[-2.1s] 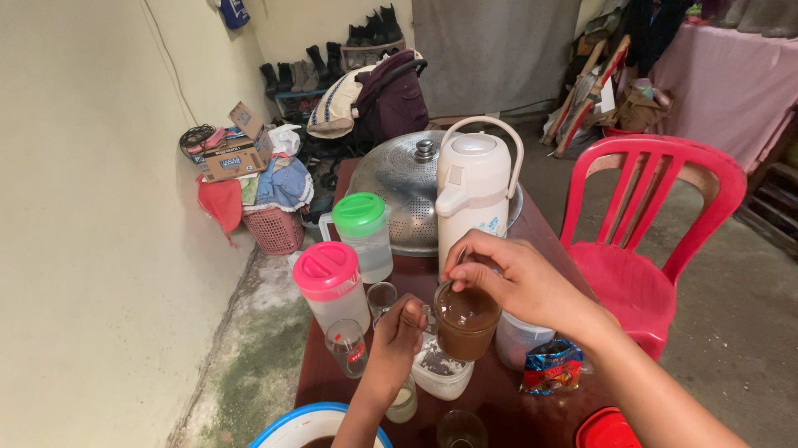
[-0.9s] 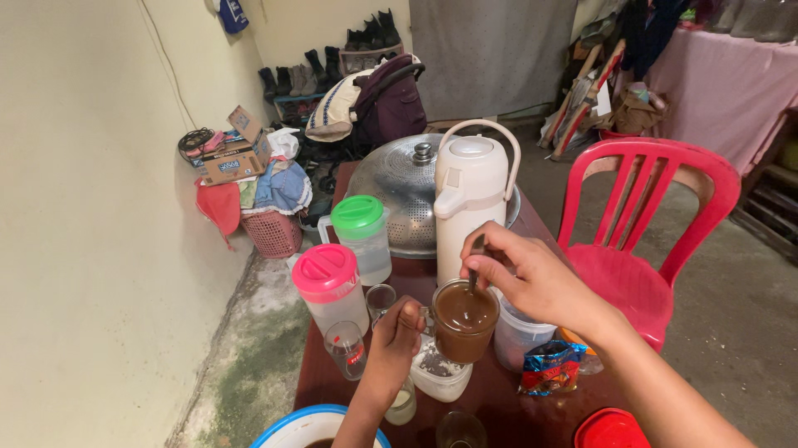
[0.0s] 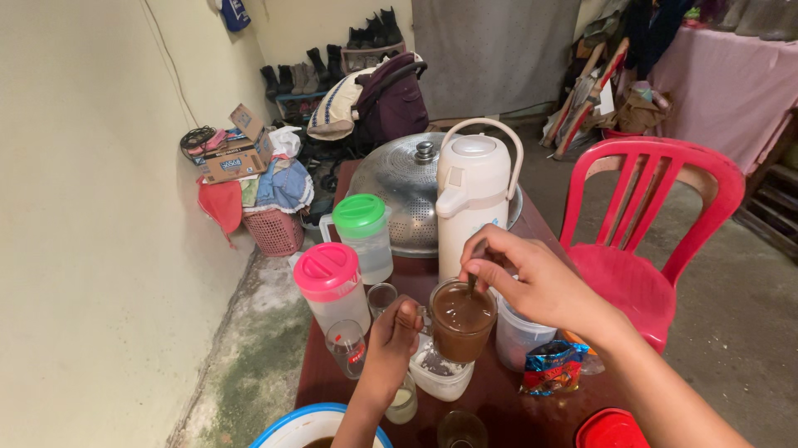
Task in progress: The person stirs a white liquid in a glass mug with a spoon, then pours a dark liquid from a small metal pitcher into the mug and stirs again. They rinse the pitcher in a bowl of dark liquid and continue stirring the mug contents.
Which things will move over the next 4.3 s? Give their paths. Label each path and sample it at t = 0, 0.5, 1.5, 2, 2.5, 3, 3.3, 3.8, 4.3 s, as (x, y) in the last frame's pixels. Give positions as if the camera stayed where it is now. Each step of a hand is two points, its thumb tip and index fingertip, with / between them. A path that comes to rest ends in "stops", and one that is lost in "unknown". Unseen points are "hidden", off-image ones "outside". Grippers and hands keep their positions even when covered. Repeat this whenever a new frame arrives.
right hand: (472, 267)/(470, 268) (463, 280)/(455, 283) (465, 271)/(462, 274) (474, 289)/(466, 291) (474, 268)/(471, 269) (464, 280)/(457, 283) (471, 271)/(470, 272) (467, 288)/(458, 290) (479, 272)/(476, 275)

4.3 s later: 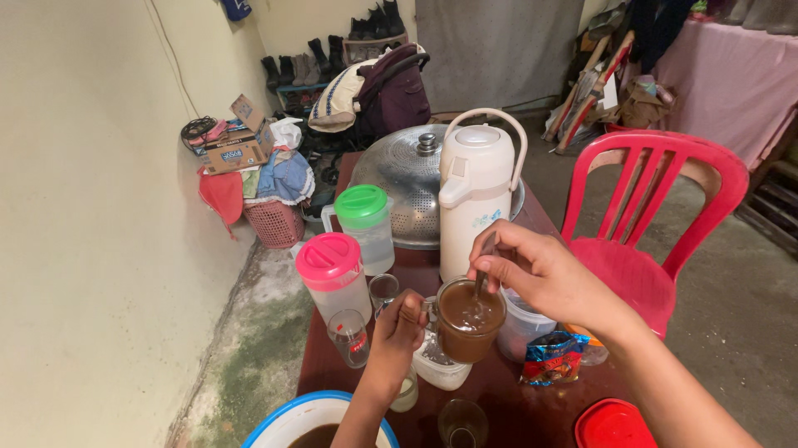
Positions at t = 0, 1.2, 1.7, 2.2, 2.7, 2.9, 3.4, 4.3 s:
metal spoon: (481, 274) (470, 266) (485, 265) (466, 276) (485, 273) (480, 271) (497, 271) (489, 268)
right hand: (481, 263)/(478, 266) (474, 262)/(466, 267) (487, 256)/(482, 262) (471, 272)/(464, 273) (488, 267)/(480, 273) (481, 270)/(470, 273) (498, 261)/(491, 262) (490, 258)/(483, 260)

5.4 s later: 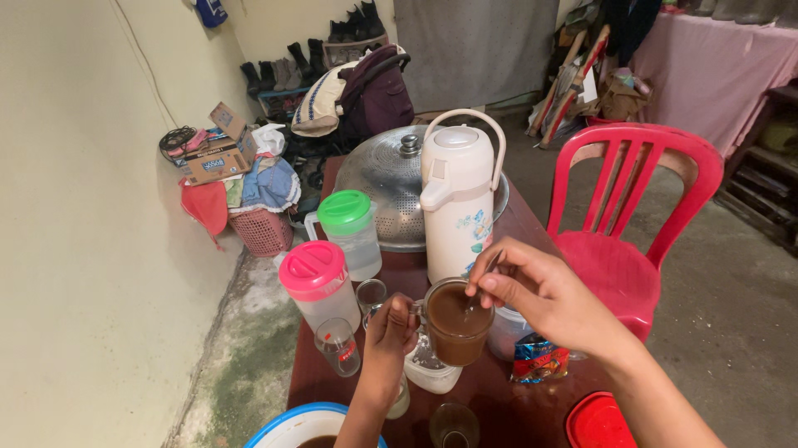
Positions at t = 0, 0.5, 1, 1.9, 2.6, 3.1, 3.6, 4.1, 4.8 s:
glass mug of brown drink: (458, 324) (453, 332) (455, 335) (501, 358) (528, 350) (578, 338) (646, 326) (681, 317) (665, 324)
metal spoon: (480, 286) (511, 266) (559, 279) (690, 425) outside outside stops
left hand: (397, 297)/(413, 318) (389, 309)/(407, 326) (385, 320)/(404, 337) (429, 346)/(445, 367) (455, 339)/(469, 366) (488, 320)/(504, 347) (522, 298)/(546, 327) (534, 287)/(557, 316) (519, 300)/(547, 327)
right hand: (487, 280)/(477, 281) (561, 240)/(552, 232) (586, 245)/(582, 240) (636, 385)/(639, 381) (642, 432)/(664, 430) (665, 414)/(682, 401) (744, 416)/(714, 293) (722, 397)/(735, 260) outside

